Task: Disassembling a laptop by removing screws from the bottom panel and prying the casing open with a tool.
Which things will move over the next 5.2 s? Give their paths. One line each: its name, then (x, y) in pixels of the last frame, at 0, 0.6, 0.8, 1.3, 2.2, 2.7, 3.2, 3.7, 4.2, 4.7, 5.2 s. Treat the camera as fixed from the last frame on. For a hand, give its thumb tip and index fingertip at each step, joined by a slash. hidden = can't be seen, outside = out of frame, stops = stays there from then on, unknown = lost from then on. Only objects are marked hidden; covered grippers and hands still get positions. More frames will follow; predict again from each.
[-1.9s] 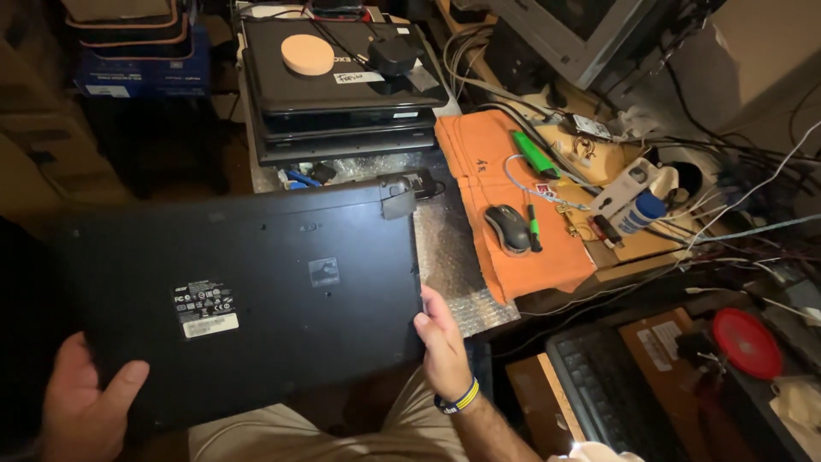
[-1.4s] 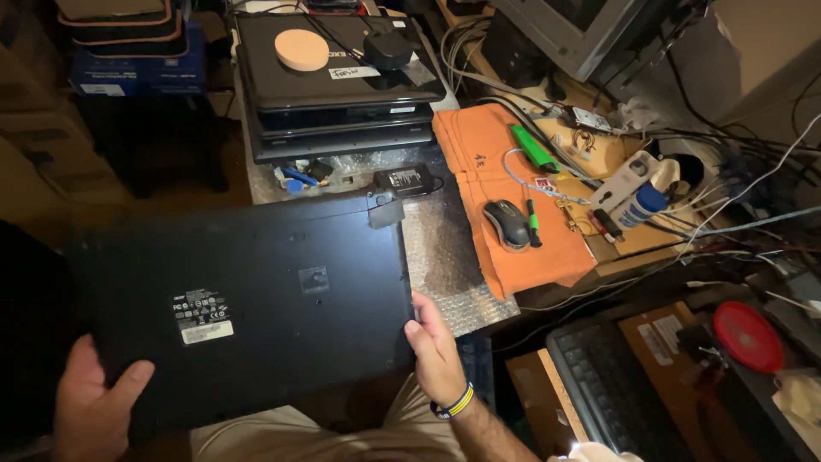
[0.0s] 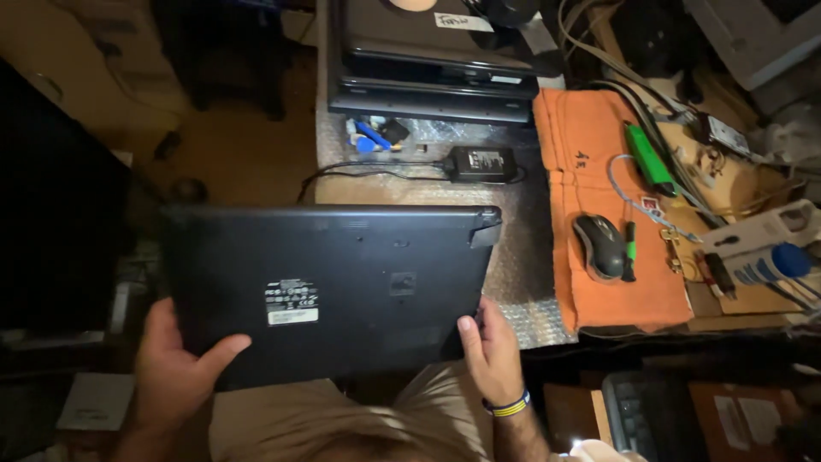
black Acer laptop: (327, 293) (343, 280) (346, 274) (345, 273) (380, 279) (373, 292) (327, 307) (305, 305) (316, 302) (323, 304) (345, 307)
left hand: (243, 338)/(195, 294) (252, 334)/(209, 295) (253, 333)/(208, 294) (251, 329)/(211, 291) (276, 357)/(230, 309) (275, 358)/(221, 317) (254, 353)/(186, 307) (209, 325)/(175, 298) (182, 309)/(153, 257) (239, 343)/(193, 252) (221, 357)/(206, 275)
right hand: (466, 320)/(467, 295) (469, 305)/(469, 281) (471, 302)/(468, 282) (472, 300)/(467, 280) (492, 304)/(484, 285) (489, 312)/(488, 288) (491, 322)/(492, 293) (493, 334)/(493, 309) (501, 355)/(501, 315) (499, 366)/(498, 322) (493, 313)/(485, 290)

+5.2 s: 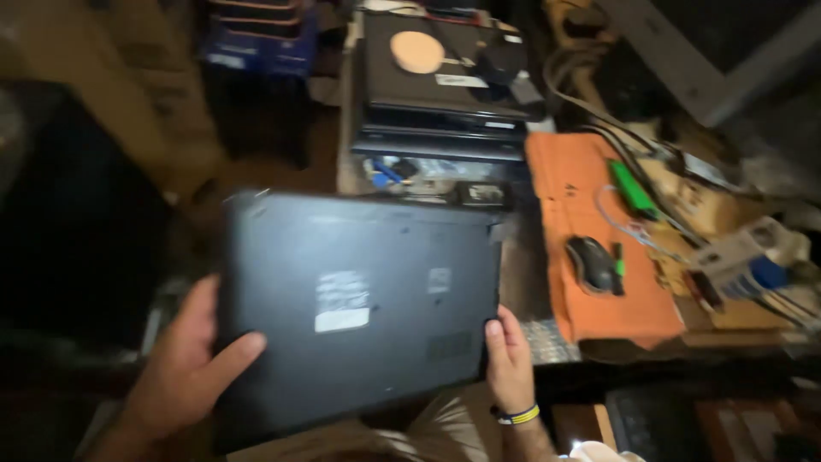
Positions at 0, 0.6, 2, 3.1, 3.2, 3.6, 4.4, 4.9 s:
black Acer laptop: (359, 312) (389, 252) (516, 244) (478, 229) (474, 229) (531, 222) (518, 200) (539, 211)
left hand: (256, 340)/(246, 275) (348, 218)/(315, 220) (521, 412)/(550, 249) (356, 205)/(367, 170) (338, 202)/(353, 180) (414, 149)/(431, 133) (445, 123)/(474, 121) (375, 162)/(377, 158)
right hand: (493, 325)/(486, 306) (467, 310)/(450, 312) (472, 399)/(504, 306) (548, 339)/(552, 316) (547, 343)/(558, 307) (577, 347)/(609, 314) (533, 323)/(564, 302) (553, 331)/(522, 334)

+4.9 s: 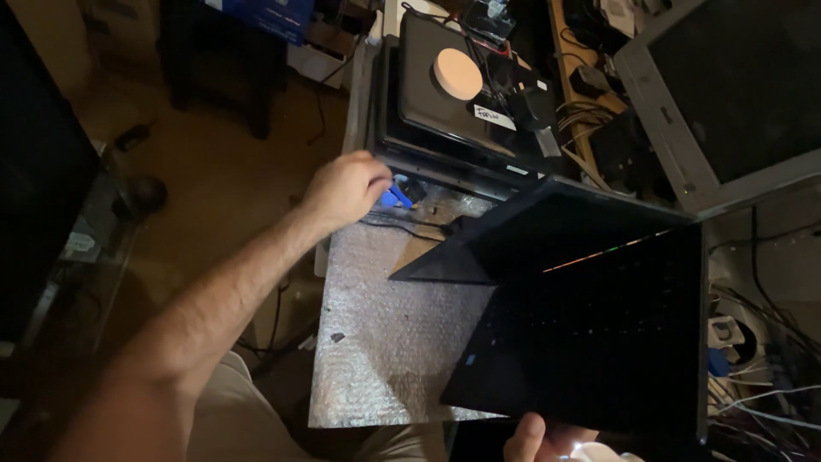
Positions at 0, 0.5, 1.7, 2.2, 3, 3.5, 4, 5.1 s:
black Acer laptop: (571, 289) (569, 300) (586, 300) (586, 300) (597, 290) (595, 287) (590, 289) (602, 284)
blue plastic pry pick: (387, 199) hidden outside outside (735, 447) (719, 437) outside outside
left hand: (392, 183)/(393, 179) (388, 197)/(381, 196) outside outside outside/(736, 417) outside/(716, 410) (691, 451)/(729, 433) outside/(720, 446)
right hand: (549, 403)/(529, 409) (531, 440)/(567, 411) outside outside (741, 441)/(731, 430) (721, 427)/(714, 426) outside/(752, 459) outside

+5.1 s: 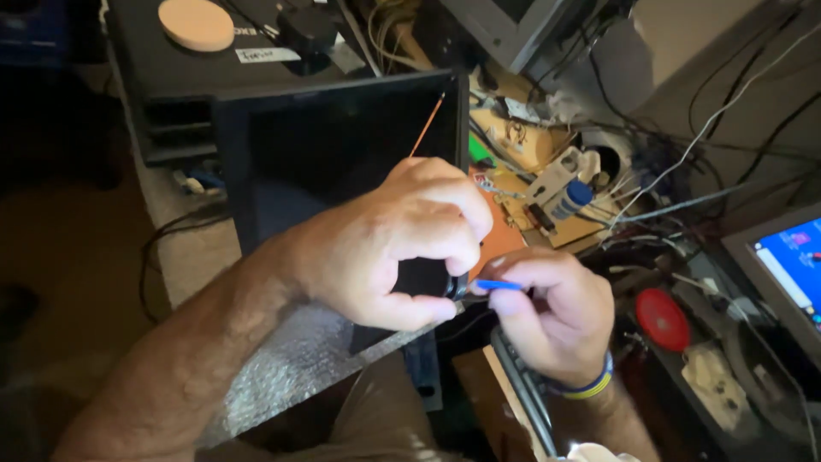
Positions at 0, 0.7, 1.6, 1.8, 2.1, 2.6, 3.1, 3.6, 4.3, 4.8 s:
black Acer laptop: (378, 173) (368, 182) (366, 188) (364, 189) (364, 191) (365, 188) (364, 180) (380, 185) (376, 177) (376, 179)
blue plastic pry pick: (495, 285) (434, 328) (388, 348) (382, 346) (377, 346) (368, 352) (365, 353) (515, 211) (467, 134) (461, 126)
left hand: (453, 309)/(447, 276) (454, 304)/(454, 280) (453, 306)/(456, 281) (455, 305)/(454, 284) (453, 302)/(454, 285) (451, 300)/(458, 284) (453, 291)/(462, 273) (449, 311)/(462, 278) (433, 266)/(459, 269) (430, 266)/(452, 269)
right hand: (496, 294)/(500, 284) (425, 326)/(437, 350) (383, 346)/(405, 378) (378, 349)/(399, 376) (373, 351)/(391, 377) (364, 356)/(385, 377) (362, 362)/(379, 381) (521, 216)/(517, 211) (479, 112)/(466, 130) (458, 110)/(454, 122)

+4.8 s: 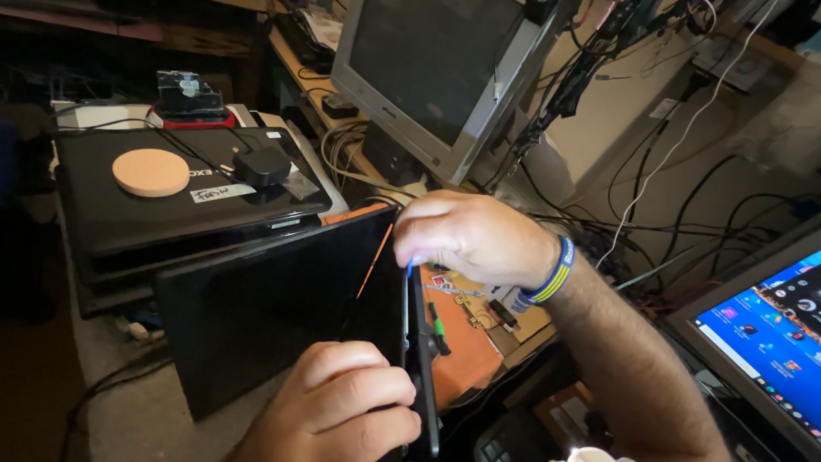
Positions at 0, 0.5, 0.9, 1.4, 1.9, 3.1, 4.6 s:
black Acer laptop: (333, 318) (364, 316) (358, 327) (298, 347) (309, 354) (325, 379) (333, 358)
blue plastic pry pick: (410, 267) (412, 265) (415, 264) (453, 268) (478, 429) outside hidden
left hand: (391, 441)/(415, 429) outside/(433, 424) outside/(437, 428) outside/(428, 449) outside/(425, 445) (428, 461)/(430, 433) outside/(435, 421)
right hand: (405, 255)/(404, 263) (413, 253)/(409, 253) (415, 259)/(412, 249) (462, 255)/(450, 261) (481, 415)/(487, 415) outside outside

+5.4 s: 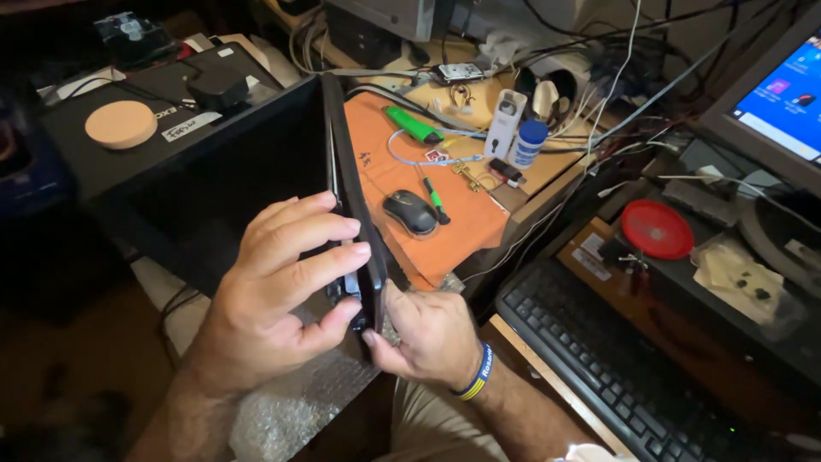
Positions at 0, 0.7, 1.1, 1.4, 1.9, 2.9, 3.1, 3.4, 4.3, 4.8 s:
black Acer laptop: (295, 193) (282, 209) (279, 211) (285, 212) (282, 214) (278, 199) (266, 194) (249, 192) (234, 190) (240, 189)
left hand: (360, 295)/(361, 256) (350, 290)/(354, 255) (350, 284)/(362, 257) (346, 287)/(360, 254) (341, 290)/(343, 248) (203, 234)/(183, 216) (166, 226)/(153, 206) (125, 218)/(120, 182) (78, 208)/(93, 163) (75, 220)/(101, 179)
right hand: (367, 331)/(377, 272) (383, 325)/(391, 308) (387, 322)/(401, 319) (386, 321)/(399, 318) (362, 345)/(378, 298) (299, 337)/(311, 304) (285, 345)/(294, 302) (293, 352)/(292, 321) (343, 228)/(350, 198) (341, 209)/(344, 186)

